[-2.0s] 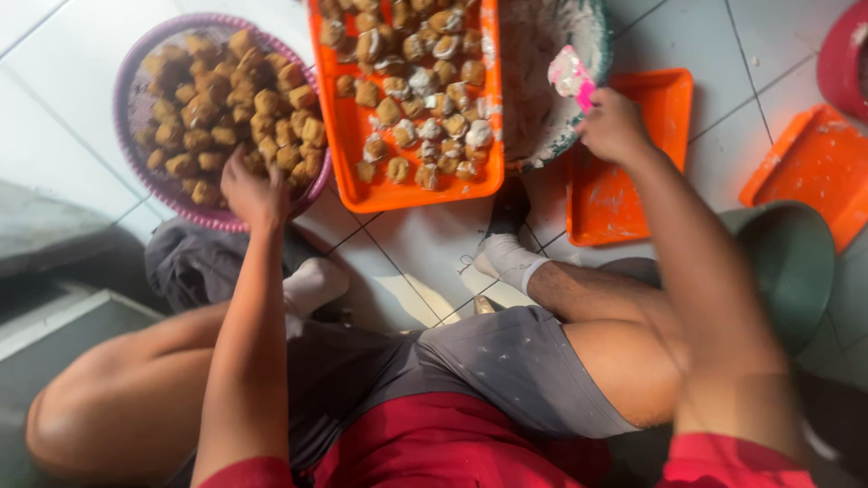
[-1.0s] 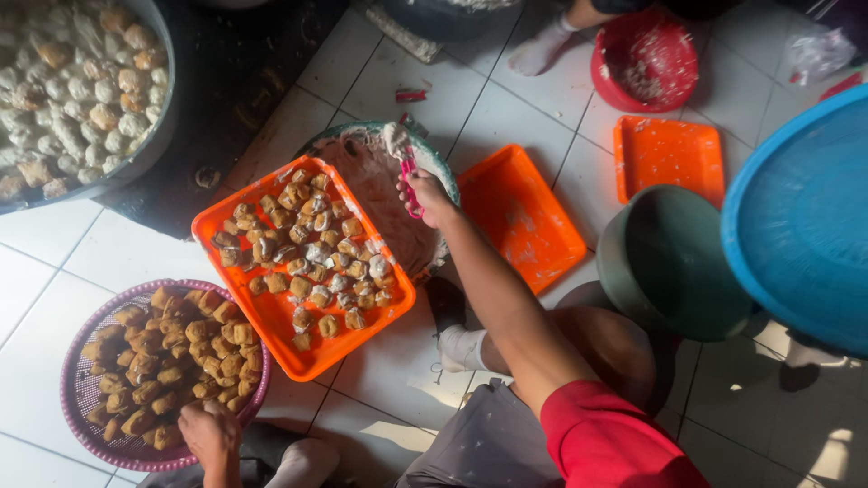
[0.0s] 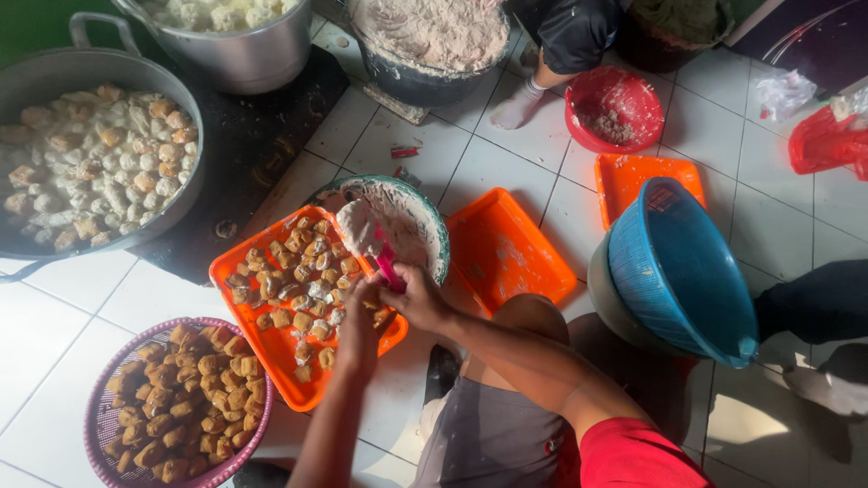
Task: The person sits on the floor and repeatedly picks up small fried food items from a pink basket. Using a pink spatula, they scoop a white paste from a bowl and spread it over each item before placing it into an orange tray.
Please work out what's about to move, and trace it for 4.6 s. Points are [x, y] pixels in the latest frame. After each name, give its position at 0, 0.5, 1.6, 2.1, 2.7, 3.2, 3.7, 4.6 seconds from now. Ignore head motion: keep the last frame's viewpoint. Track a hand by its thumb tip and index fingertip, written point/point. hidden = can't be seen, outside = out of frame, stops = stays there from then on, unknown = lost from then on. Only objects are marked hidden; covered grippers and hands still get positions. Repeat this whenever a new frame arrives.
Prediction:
pink spatula: [378, 252] [386, 254] [400, 233] [409, 244] [411, 244] [413, 243] [396, 257] [397, 258]
fried tofu piece: [378, 286] [370, 303] [384, 271] [391, 276] [391, 275] [392, 273] [377, 297] [375, 301]
left hand: [364, 288]/[376, 277] [370, 305]/[374, 299] [460, 356]/[468, 334] [520, 444]/[541, 362] [686, 98]/outside [421, 332]/[425, 330] [371, 301]/[378, 299] [372, 303]/[377, 301]
right hand: [374, 292]/[373, 286] [381, 296]/[388, 295] [390, 275]/[389, 270] [403, 274]/[402, 271] [395, 280]/[398, 285] [403, 278]/[403, 266] [385, 292]/[390, 291] [384, 291]/[390, 294]

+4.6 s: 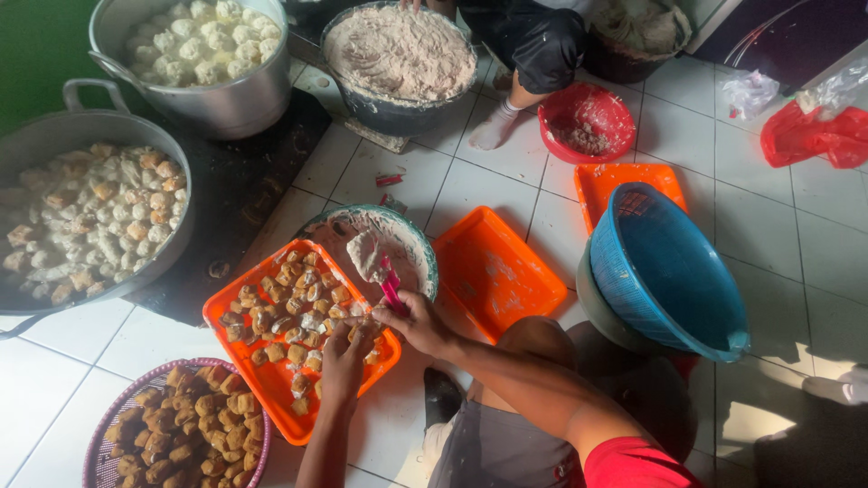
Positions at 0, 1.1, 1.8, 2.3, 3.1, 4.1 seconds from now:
pink spatula: [385, 279] [401, 277] [411, 277] [409, 274] [408, 289] [407, 272]
fried tofu piece: [366, 324] [389, 310] [398, 308] [395, 316] [352, 296] [359, 288]
left hand: [363, 326]/[369, 323] [475, 343]/[449, 269] outside [373, 331]/[369, 328] [342, 295]/[344, 297] [351, 286]/[349, 259]
right hand: [374, 313]/[380, 316] [397, 297]/[396, 301] [405, 299]/[406, 305] [400, 308]/[402, 305] [420, 292]/[408, 319] [425, 280]/[423, 275]

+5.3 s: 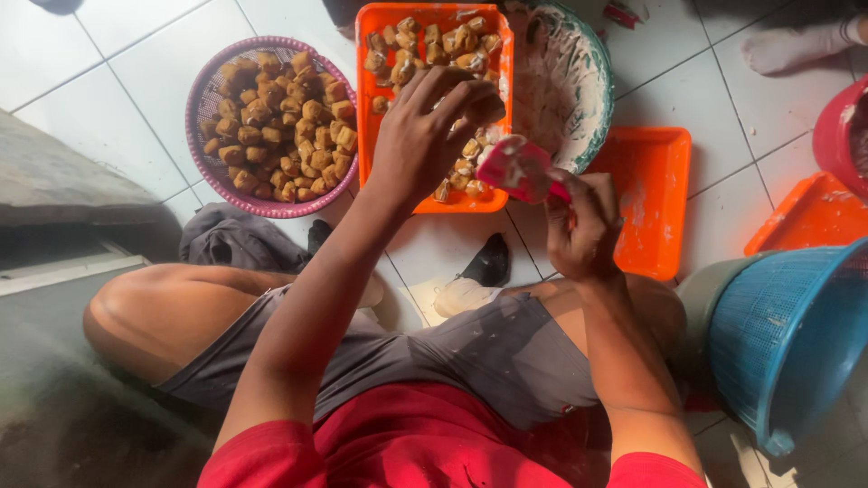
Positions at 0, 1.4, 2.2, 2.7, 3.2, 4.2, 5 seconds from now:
pink spatula: [542, 183] [568, 146] [572, 75] [552, 169] [576, 159] [558, 153] [522, 172]
fried tofu piece: hidden hidden hidden [489, 178] [522, 184] [523, 190] [495, 154]
left hand: [482, 120]/[487, 86] [317, 195]/[299, 174] [294, 194]/[286, 191] [474, 175]/[480, 168] [505, 175]/[514, 173] [495, 184]/[508, 179] [482, 179]/[482, 139]
right hand: [552, 194]/[555, 175] [562, 155]/[557, 153] [571, 89]/[565, 92] [521, 199]/[527, 188] [534, 195]/[539, 186] [533, 186]/[528, 186] [528, 182]/[520, 168]

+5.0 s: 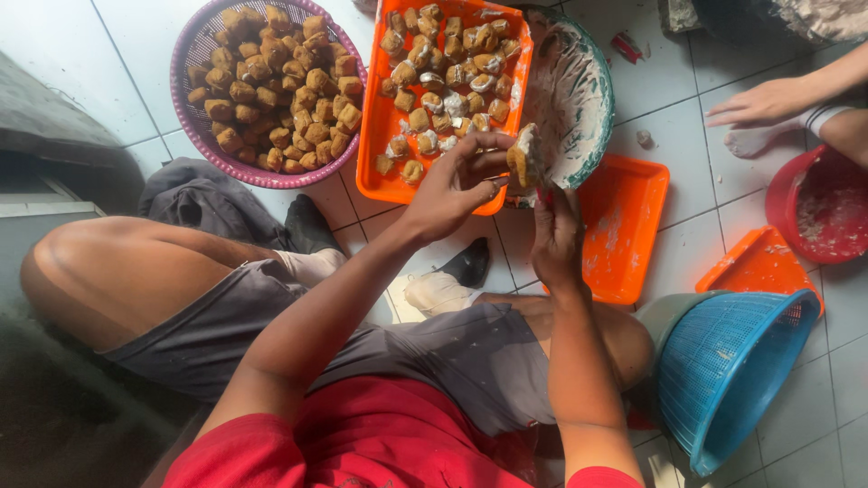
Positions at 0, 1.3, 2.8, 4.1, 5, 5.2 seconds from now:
pink spatula: [540, 183] [596, 143] [645, 117] [598, 185] [591, 195] [591, 193]
fried tofu piece: hidden hidden hidden [545, 174] [555, 159] [541, 138]
left hand: [502, 185]/[511, 143] [308, 127]/[290, 108] [304, 122]/[296, 114] [534, 169]/[537, 171] [551, 176]/[554, 125] [539, 156]/[546, 113]
right hand: [544, 195]/[537, 177] [589, 150]/[586, 139] [643, 139]/[628, 150] [579, 210]/[564, 204] [593, 207]/[606, 183] [591, 207]/[600, 188]

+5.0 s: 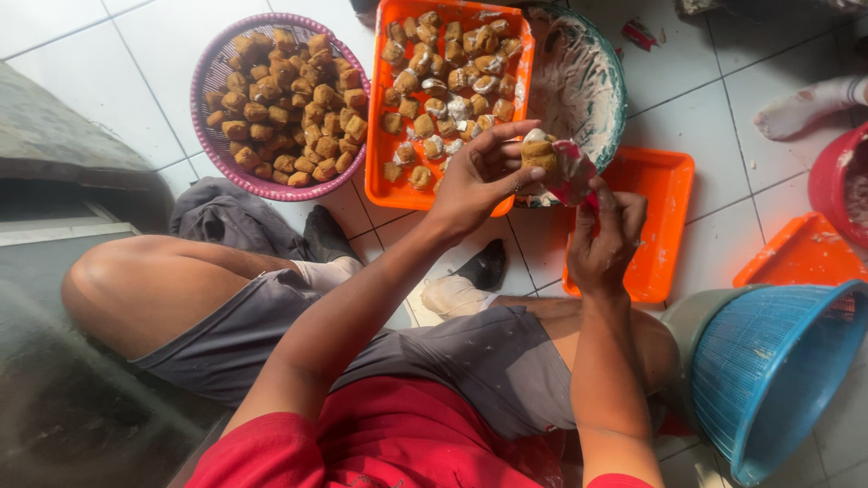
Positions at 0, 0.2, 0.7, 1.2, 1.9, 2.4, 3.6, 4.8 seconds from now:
pink spatula: [583, 190] [585, 189] [554, 191] [562, 193] [599, 186] [584, 187] [566, 175] [568, 192]
fried tofu piece: [538, 156] [520, 136] [519, 151] [431, 129] hidden hidden hidden hidden
fried tofu piece: hidden hidden hidden hidden hidden hidden [507, 218] [511, 159]
left hand: [534, 173]/[535, 123] [520, 154]/[521, 111] [507, 161]/[525, 119] [437, 149]/[423, 103] [308, 139]/[301, 125] [321, 151]/[311, 141] [504, 205]/[508, 206] [517, 179]/[518, 148]
right hand: [586, 202]/[596, 177] [586, 203]/[595, 183] [554, 210]/[552, 185] [567, 208]/[540, 216] [609, 202]/[574, 209] [584, 199]/[558, 200] [528, 206]/[529, 206] [570, 205]/[577, 184]

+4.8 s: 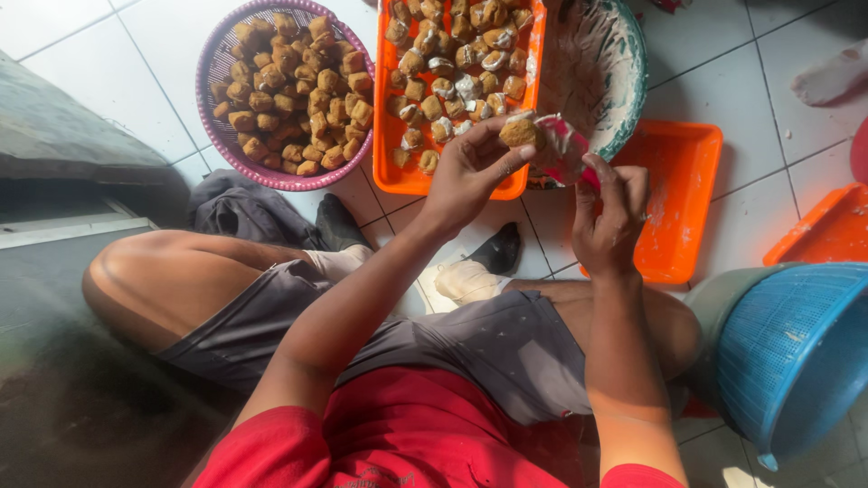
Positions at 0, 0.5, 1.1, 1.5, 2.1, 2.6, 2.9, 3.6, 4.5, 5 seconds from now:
pink spatula: [580, 165] [516, 174] [640, 148] [578, 134] [573, 107] [621, 54] [598, 113] [568, 120] [604, 118] [594, 122]
fried tofu piece: [519, 133] [449, 115] hidden hidden hidden hidden hidden hidden hidden hidden
left hand: [526, 154]/[527, 120] [460, 142]/[449, 111] [373, 116]/[359, 94] [319, 167]/[312, 156] [315, 170]/[308, 160] [328, 116]/[319, 99] [301, 136]/[295, 124] [312, 177]/[305, 173] [540, 181]/[548, 182] [527, 171]/[535, 170]
right hand: [583, 179]/[590, 157] [526, 191]/[526, 178] [637, 163]/[609, 155] [570, 135]/[569, 132] [570, 114]/[566, 110] [622, 71]/[606, 73] [590, 123]/[585, 114] [565, 124]/[563, 119] [568, 178]/[567, 155] [544, 165]/[551, 157]

